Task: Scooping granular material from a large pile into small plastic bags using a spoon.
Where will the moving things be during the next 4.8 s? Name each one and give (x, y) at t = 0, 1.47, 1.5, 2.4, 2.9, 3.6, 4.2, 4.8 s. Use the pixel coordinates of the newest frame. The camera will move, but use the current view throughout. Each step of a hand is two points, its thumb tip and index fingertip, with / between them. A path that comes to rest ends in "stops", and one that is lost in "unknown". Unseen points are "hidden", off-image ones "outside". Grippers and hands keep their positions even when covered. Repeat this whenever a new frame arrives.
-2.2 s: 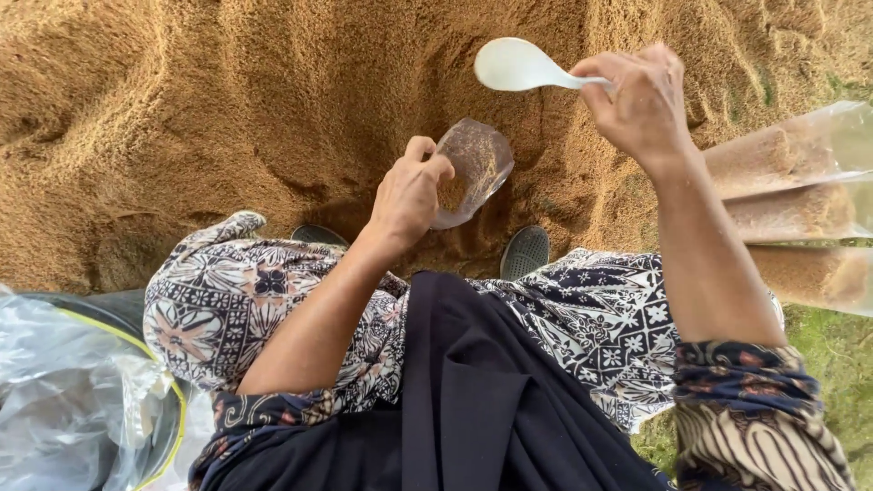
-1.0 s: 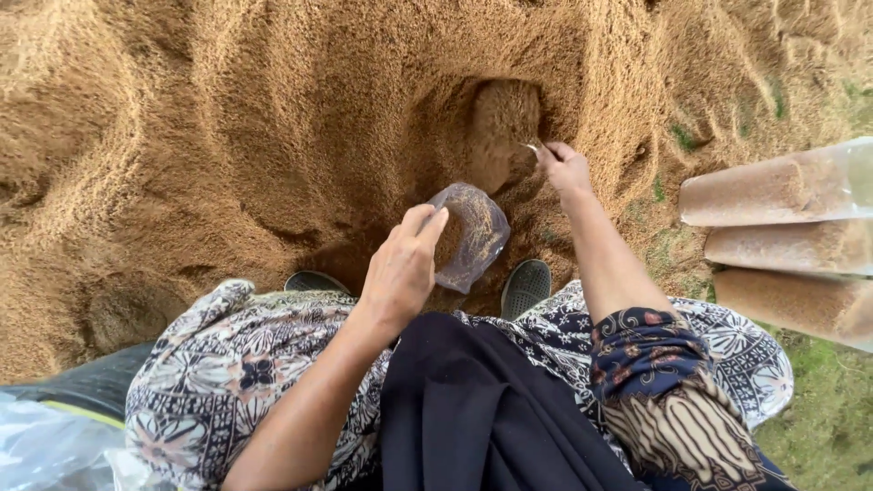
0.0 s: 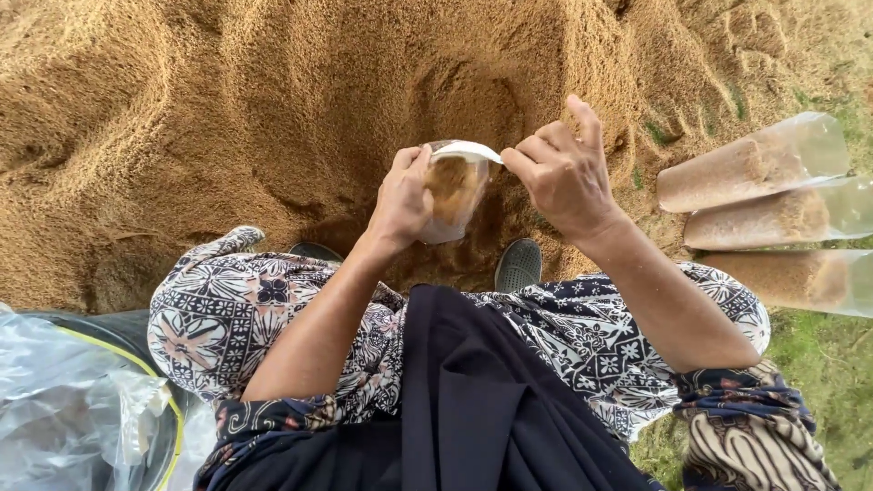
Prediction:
white plastic spoon: (479, 150) (498, 128) (498, 126) (487, 159) (459, 185) hidden hidden hidden
small clear plastic bag: (453, 191) (471, 178) (469, 178) (462, 184) (458, 185) (463, 178) (463, 177) (454, 193)
left hand: (422, 187)/(426, 145) (433, 188)/(444, 152) (433, 188)/(444, 153) (436, 183)/(436, 144) (446, 189)/(418, 180) (438, 205)/(435, 213) (439, 206)/(441, 216) (433, 184)/(419, 165)
right hand: (516, 149)/(513, 151) (511, 134)/(512, 132) (513, 132)/(514, 130) (522, 166)/(519, 167) (482, 176)/(483, 170) (457, 186)/(461, 188) (442, 187)/(448, 192) (468, 196)/(472, 193)

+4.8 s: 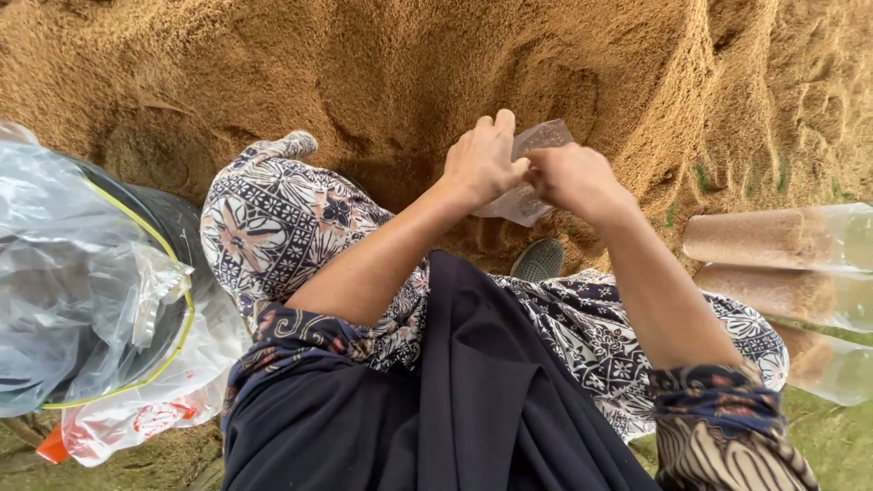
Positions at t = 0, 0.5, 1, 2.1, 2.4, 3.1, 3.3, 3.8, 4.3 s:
white plastic spoon: hidden hidden hidden (597, 144) (542, 179) (574, 166) (582, 174) (524, 159) (483, 165)
small clear plastic bag: (527, 175) (536, 163) (538, 167) (527, 182) (527, 178) (536, 172) (532, 174) (538, 166) (543, 158)
left hand: (512, 159)/(503, 135) (503, 146)/(506, 144) (508, 151)/(515, 146) (505, 152)/(524, 154) (508, 147)/(519, 151) (494, 156)/(511, 138) (496, 146)/(517, 133) (493, 155)/(523, 124) (506, 151)/(533, 122)
right hand: (540, 183)/(542, 181) (523, 169)/(517, 178) (502, 169)/(501, 177) (593, 199)/(579, 188) (564, 224)/(542, 209) (621, 183)/(603, 180) (626, 181)/(616, 174) (545, 162)/(545, 171) (503, 165)/(500, 166)

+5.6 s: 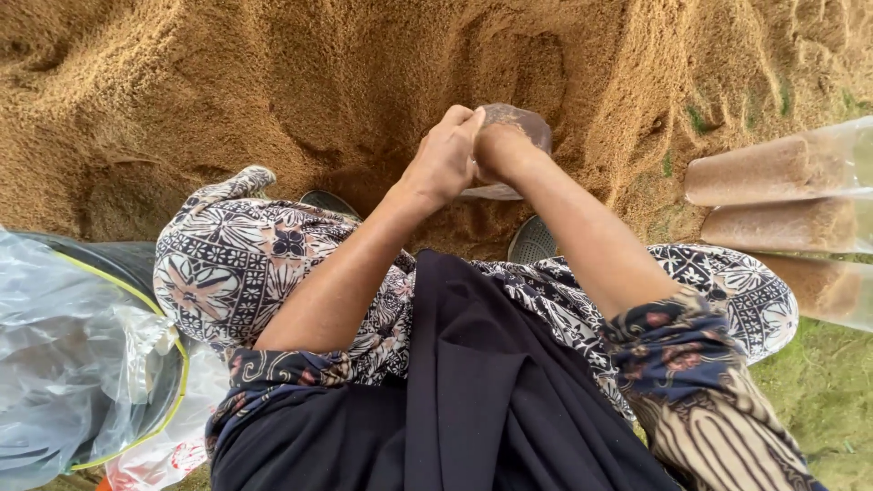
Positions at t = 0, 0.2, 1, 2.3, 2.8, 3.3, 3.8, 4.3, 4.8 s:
white plastic spoon: hidden hidden (503, 151) (505, 132) (479, 135) (472, 145) (468, 160) (564, 157) (517, 156)
small clear plastic bag: (505, 147) (498, 150) (492, 150) (495, 150) (490, 144) (495, 159) stops
left hand: (463, 142)/(479, 118) (455, 157)/(479, 113) (455, 122)/(464, 71) (454, 117)/(459, 119) (462, 120)/(465, 122) (467, 127)/(469, 130) (465, 136)/(467, 131) (475, 130)/(481, 142) (460, 134)/(485, 126)
right hand: (478, 171)/(489, 161) (475, 181)/(481, 175) (537, 170)/(531, 165) (551, 159)/(521, 160) (503, 150)/(487, 151) (475, 157)/(477, 169) (485, 174)/(485, 175) (612, 175)/(594, 182) (562, 172)/(538, 173)

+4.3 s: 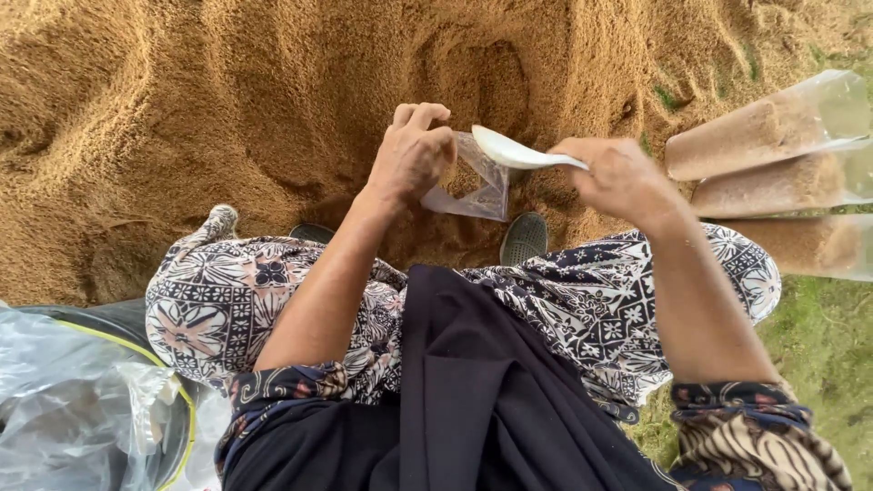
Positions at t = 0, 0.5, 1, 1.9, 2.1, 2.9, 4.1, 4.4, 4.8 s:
white plastic spoon: (522, 155) (481, 161) (491, 148) (472, 127) (509, 130) (452, 159) (443, 180) (474, 167) (457, 159)
small clear plastic bag: (468, 175) (465, 171) (469, 176) (468, 167) (478, 171) (462, 169) (457, 174) (453, 184) (449, 180)
left hand: (438, 143)/(445, 154) (424, 150)/(447, 138) (416, 177)/(438, 147) (428, 166)/(445, 143) (426, 167)/(446, 141) (421, 164)/(449, 132) (418, 163)/(453, 133) (427, 163)/(461, 134) (419, 164)/(456, 130)
right hand: (570, 165)/(556, 174) (525, 170)/(503, 174) (529, 154)/(515, 156) (510, 149)/(506, 134) (539, 145)/(534, 132) (483, 174)/(464, 169) (466, 190)/(466, 190) (515, 185)/(494, 185) (486, 182)/(475, 176)

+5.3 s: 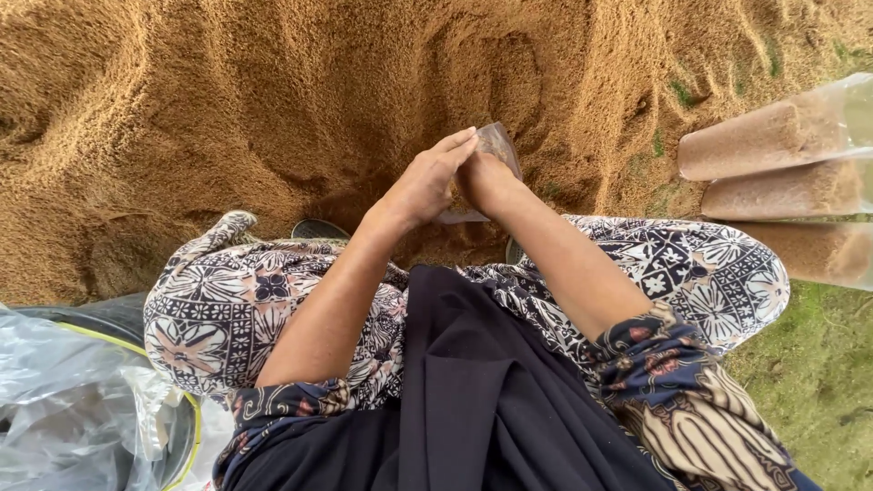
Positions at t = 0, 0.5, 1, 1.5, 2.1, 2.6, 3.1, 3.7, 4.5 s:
white plastic spoon: (491, 179) (505, 184) (519, 190) (488, 215) (506, 168) (508, 178) (495, 208) (456, 177) (453, 206)
small clear plastic bag: (484, 169) (482, 171) (475, 189) (474, 196) (481, 192) (481, 206) (477, 198) (470, 191) (471, 192)
left hand: (435, 174)/(479, 138) (442, 187)/(482, 138) (452, 186)/(471, 144) (446, 170)/(481, 152) (434, 196)/(458, 160) (440, 177)/(455, 157) (437, 173)/(464, 154) (433, 176)/(462, 150) (443, 183)/(468, 159)
right hand: (474, 176)/(473, 174) (466, 164)/(468, 161) (540, 205)/(534, 196) (509, 237)/(497, 224) (551, 173)/(527, 178) (553, 189)/(530, 179) (545, 222)/(510, 213) (473, 191)/(468, 191) (468, 205)/(465, 222)

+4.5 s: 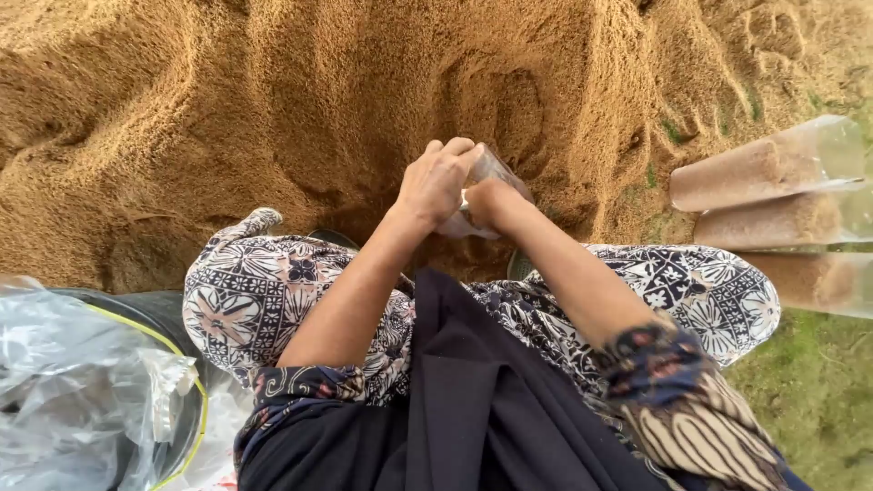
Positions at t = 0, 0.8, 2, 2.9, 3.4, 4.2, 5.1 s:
white plastic spoon: (464, 200) (479, 173) (535, 166) (503, 136) (547, 179) (471, 173) (502, 190)
right hand: (478, 199)/(475, 216) (498, 192)/(490, 189) (545, 204)/(547, 188) (526, 156)/(527, 151) (579, 190)/(567, 181) (484, 178)/(480, 180) (528, 198)/(517, 179)

